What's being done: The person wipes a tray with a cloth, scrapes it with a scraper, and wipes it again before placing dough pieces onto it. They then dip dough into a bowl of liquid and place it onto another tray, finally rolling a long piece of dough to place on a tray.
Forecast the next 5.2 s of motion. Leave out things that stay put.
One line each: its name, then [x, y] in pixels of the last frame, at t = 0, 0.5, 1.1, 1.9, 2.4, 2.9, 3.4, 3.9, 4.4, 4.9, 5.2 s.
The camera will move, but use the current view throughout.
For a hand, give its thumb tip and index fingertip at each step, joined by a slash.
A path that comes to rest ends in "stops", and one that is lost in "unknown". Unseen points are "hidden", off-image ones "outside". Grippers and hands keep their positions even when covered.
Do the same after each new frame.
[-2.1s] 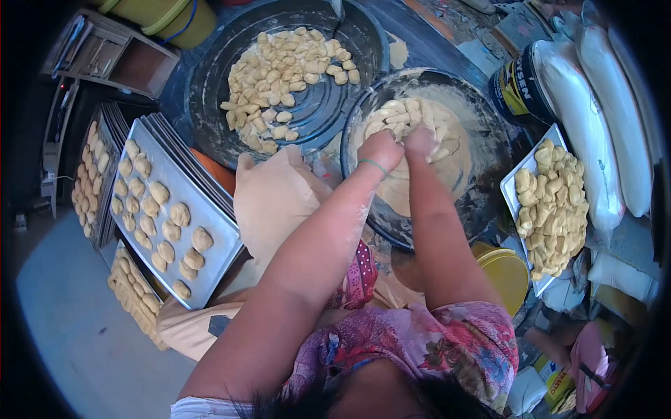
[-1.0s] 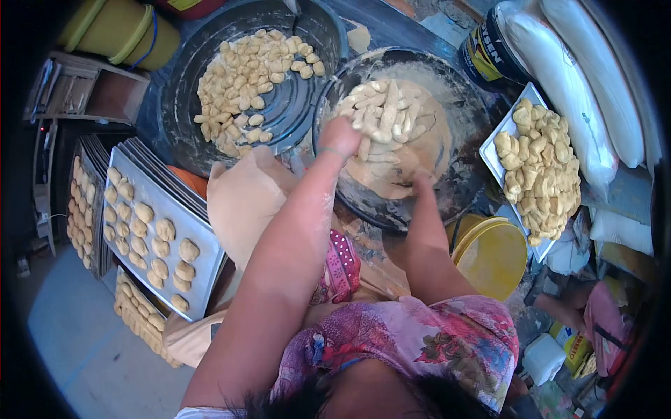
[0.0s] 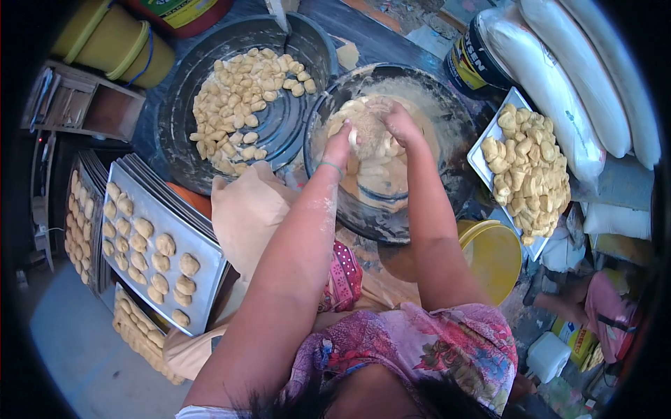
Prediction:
long dough rope: [365, 134] [372, 136] [378, 145] [378, 191] [372, 193] [401, 111] [219, 99] [130, 361] [147, 380] [159, 357] [155, 355]
left hand: [349, 123]/[356, 133] [361, 112]/[368, 110] [367, 158]/[359, 158] [358, 159]/[350, 159] [348, 150]/[335, 155] [411, 123]/[397, 111] unknown
right hand: [371, 119]/[363, 110] [371, 133]/[372, 130] [397, 173]/[393, 154] [349, 210]/[353, 196] [334, 197]/[333, 184] [398, 168]/[420, 142] [372, 167]/[371, 161] [73, 281]/[77, 274] [92, 331]/[92, 329] [113, 307]/[114, 307] [119, 330]/[114, 324]

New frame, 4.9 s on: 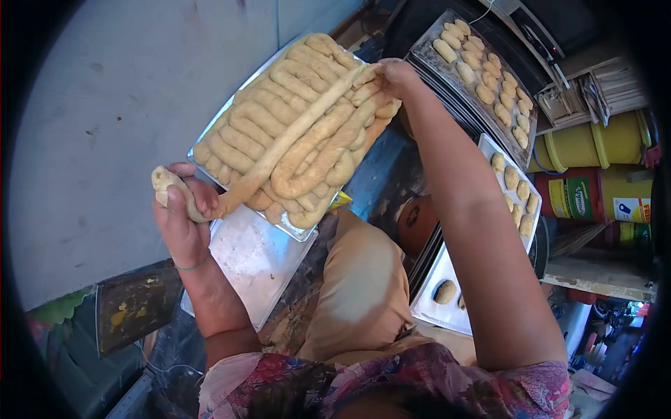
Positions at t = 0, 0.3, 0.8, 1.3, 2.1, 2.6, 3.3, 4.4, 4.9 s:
long dough rope: [281, 145] [288, 137] [291, 136] [324, 131] stops
medium dough rope: hidden hidden hidden hidden hidden [470, 347] [483, 346] [470, 354] [496, 363]
left hand: [163, 187]/[188, 166] [257, 114]/[252, 99] [272, 147]/[257, 129] [303, 119]/[291, 93] [534, 383]/[531, 374] [516, 364]/[510, 354] [515, 368]/[509, 357] [514, 374]/[510, 363] [514, 372]/[505, 362]
right hand: [374, 64]/[370, 65] [353, 70]/[357, 58] [321, 133]/[307, 107] [533, 268]/[539, 243] [438, 364]/[435, 364] [463, 336]/[462, 332] [477, 345]/[479, 344] [460, 341]/[461, 347] [494, 369]/[494, 364]

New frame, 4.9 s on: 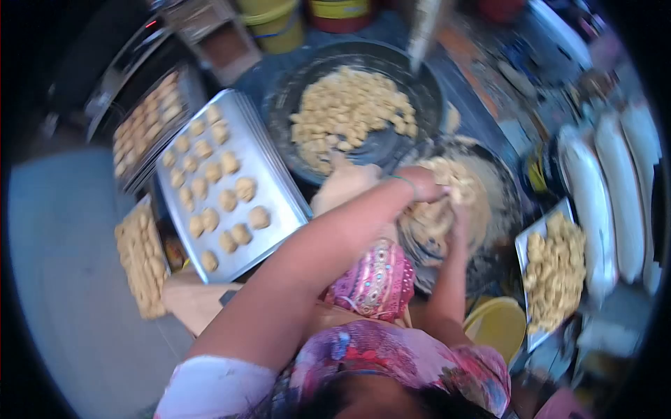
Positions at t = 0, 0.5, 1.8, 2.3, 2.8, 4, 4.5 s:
medium dough rope: [453, 191] [444, 158] [128, 245] [130, 242] [137, 243] hidden hidden
long thick dough rope: hidden hidden hidden hidden hidden [415, 191] [438, 205]
left hand: [451, 190]/[430, 191] [435, 90]/[420, 89] [129, 263]/[128, 262] [120, 242]/[117, 242] [129, 227]/[119, 223] [447, 168]/[431, 154] [443, 179]/[425, 164]
right hand: [453, 203]/[452, 195] [431, 228]/[438, 213] [113, 233]/[109, 225] [130, 259]/[126, 254] [177, 193]/[177, 175] [415, 199]/[433, 197] [441, 215]/[449, 209]

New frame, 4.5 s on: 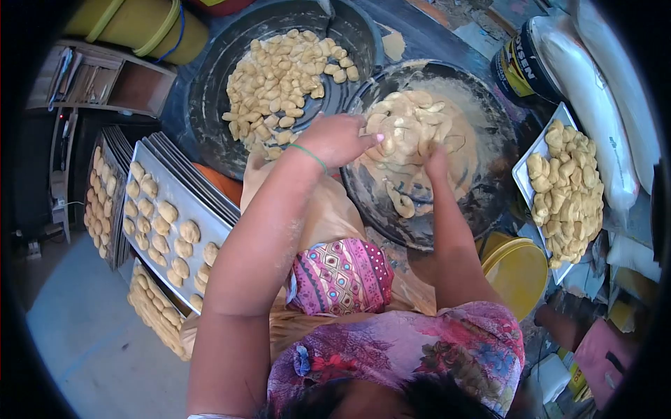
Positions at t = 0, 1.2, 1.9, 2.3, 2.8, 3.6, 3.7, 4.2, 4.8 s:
long thick dough rope: [411, 147] [483, 138] [369, 106] [391, 122] [373, 128] [445, 62] [454, 45] [413, 134] [401, 161]
left hand: [382, 138]/[358, 123] [384, 145]/[365, 129] [379, 90]/[380, 90] [383, 105]/[382, 99] [359, 117]/[356, 110] [447, 46]/[458, 42] [433, 6]/[447, 6] [413, 92]/[396, 54] [390, 136]/[382, 106]
right hand: [419, 156]/[426, 146] [499, 135]/[492, 123] [424, 91]/[438, 91] [443, 147]/[443, 142] [368, 143]/[363, 139] [442, 85]/[448, 63] [425, 100]/[432, 86] [444, 145]/[443, 137] [401, 191]/[409, 178]

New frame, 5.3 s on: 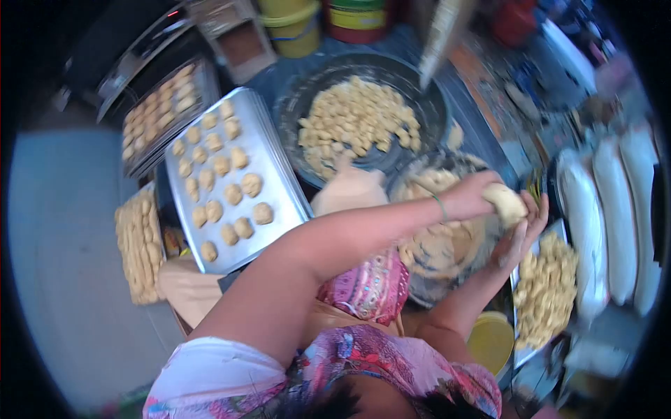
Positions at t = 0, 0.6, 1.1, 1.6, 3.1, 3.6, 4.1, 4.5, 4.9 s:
long thick dough rope: [505, 204] [320, 117] [118, 289] [119, 313] [118, 273] stops
left hand: [498, 214]/[502, 186] [175, 48]/[197, 44] [79, 325]/[83, 315] [95, 360]/[94, 349] [113, 275]/[114, 272] [110, 225]/[104, 214] [364, 186]/[375, 143] [431, 199]/[416, 186] [421, 195]/[406, 184]
right hand: [515, 220]/[529, 195] [415, 227]/[420, 210] [138, 209]/[134, 203] [115, 239]/[111, 242] [116, 222]/[110, 214] [238, 113]/[242, 87] [466, 213]/[467, 207] [401, 247]/[407, 246] [416, 234]/[408, 235]

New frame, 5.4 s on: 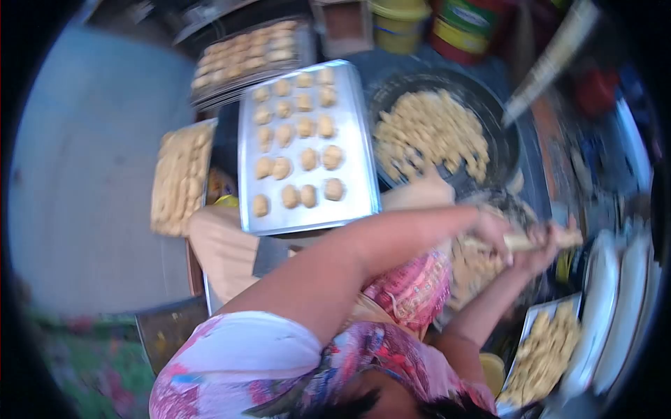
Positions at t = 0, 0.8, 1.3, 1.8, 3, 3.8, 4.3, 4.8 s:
short dough rope: [524, 241] [185, 154] [152, 131] [156, 148] hidden hidden hidden hidden
dough rope: hidden hidden hidden hidden hidden [462, 240] [484, 223] [476, 244]
left hand: [508, 263]/[510, 246] [186, 178]/[195, 164] [156, 151]/[154, 147] [159, 151]/[158, 146] [198, 106]/[209, 94] [488, 229]/[477, 214] [489, 223]/[479, 208] [484, 229]/[479, 214]
right hand: [553, 231]/[560, 217] [185, 105]/[187, 118] [146, 119]/[149, 115] [157, 152]/[152, 146] [414, 163]/[421, 136] [442, 250]/[440, 250] [480, 240]/[488, 232] [458, 271]/[461, 263]

